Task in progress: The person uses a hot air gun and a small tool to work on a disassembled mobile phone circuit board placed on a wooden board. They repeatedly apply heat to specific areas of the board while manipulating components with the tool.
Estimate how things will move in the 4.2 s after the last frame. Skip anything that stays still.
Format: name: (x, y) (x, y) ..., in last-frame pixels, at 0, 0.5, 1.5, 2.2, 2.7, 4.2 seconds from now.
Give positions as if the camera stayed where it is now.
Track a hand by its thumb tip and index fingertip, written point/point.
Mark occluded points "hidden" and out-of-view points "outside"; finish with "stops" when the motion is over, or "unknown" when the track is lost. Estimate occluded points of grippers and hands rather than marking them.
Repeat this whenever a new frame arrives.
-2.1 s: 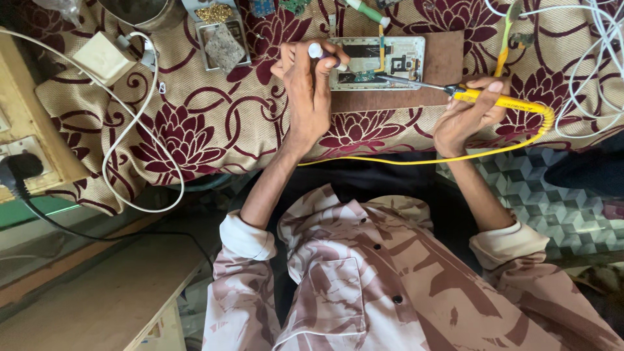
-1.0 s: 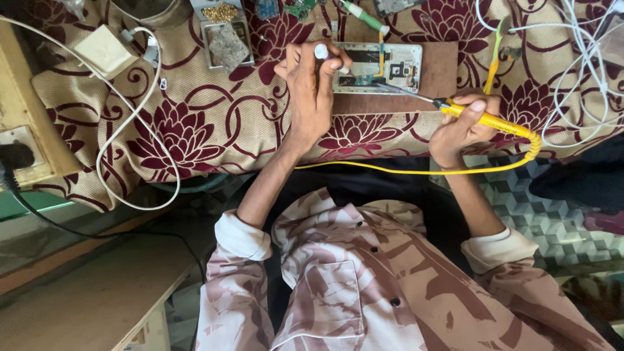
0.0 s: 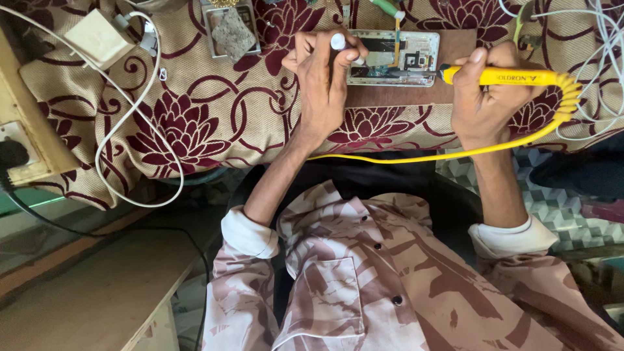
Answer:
yellow soldering iron: (468, 75) (457, 91) (448, 82) (442, 96) (476, 96) (464, 106)
right hand: (473, 58)/(472, 77) (458, 70)/(466, 96) (429, 68)/(450, 81) (432, 67)/(445, 97) (502, 87)/(489, 91) (492, 100)/(476, 101)

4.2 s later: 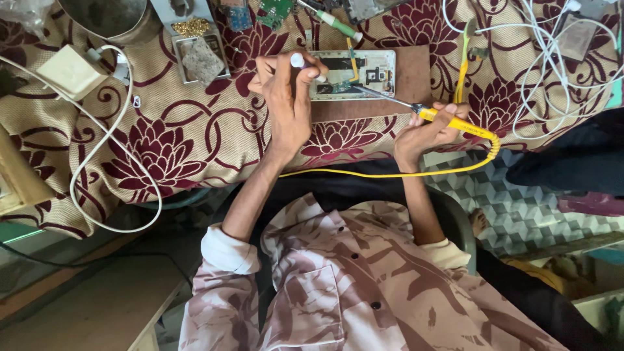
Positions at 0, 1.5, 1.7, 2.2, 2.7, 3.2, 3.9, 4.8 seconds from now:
yellow soldering iron: (432, 115) (415, 118) (411, 116) (417, 98) (421, 91) (422, 94) (418, 93) (399, 103)
left hand: (308, 64)/(313, 65) (314, 65)/(314, 64) (317, 65)/(317, 64) (320, 67)/(320, 64) (314, 70)/(316, 67) (314, 67)/(316, 67) (313, 67)/(315, 67) (304, 67)/(308, 69)
right hand: (457, 108)/(443, 109) (417, 100)/(421, 118) (408, 95)/(416, 115) (412, 72)/(419, 98) (414, 66)/(420, 98) (408, 66)/(422, 99) (408, 76)/(414, 94) (382, 87)/(394, 98)

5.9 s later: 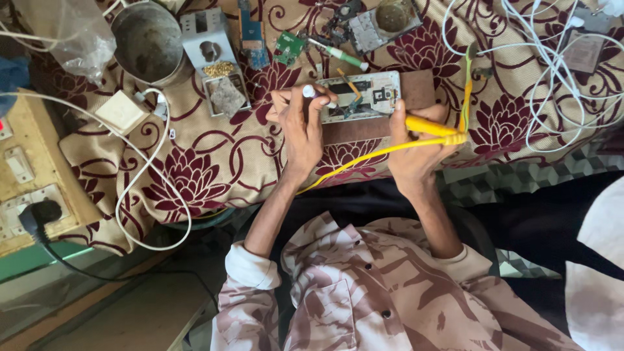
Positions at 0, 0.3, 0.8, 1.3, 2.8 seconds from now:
yellow soldering iron: (409, 122) (401, 121) (401, 106) (408, 105) (434, 116)
small screwdriver with white cap: (311, 93) (308, 92) (309, 89) (304, 85) (294, 77)
left hand: (322, 94)/(325, 97) (318, 92)/(322, 94) (318, 91)/(321, 94) (312, 89)/(316, 84) (293, 76)/(306, 71)
right hand: (399, 104)/(408, 122) (390, 102)/(395, 125) (385, 87)/(398, 111) (393, 96)/(402, 108) (426, 110)/(437, 108)

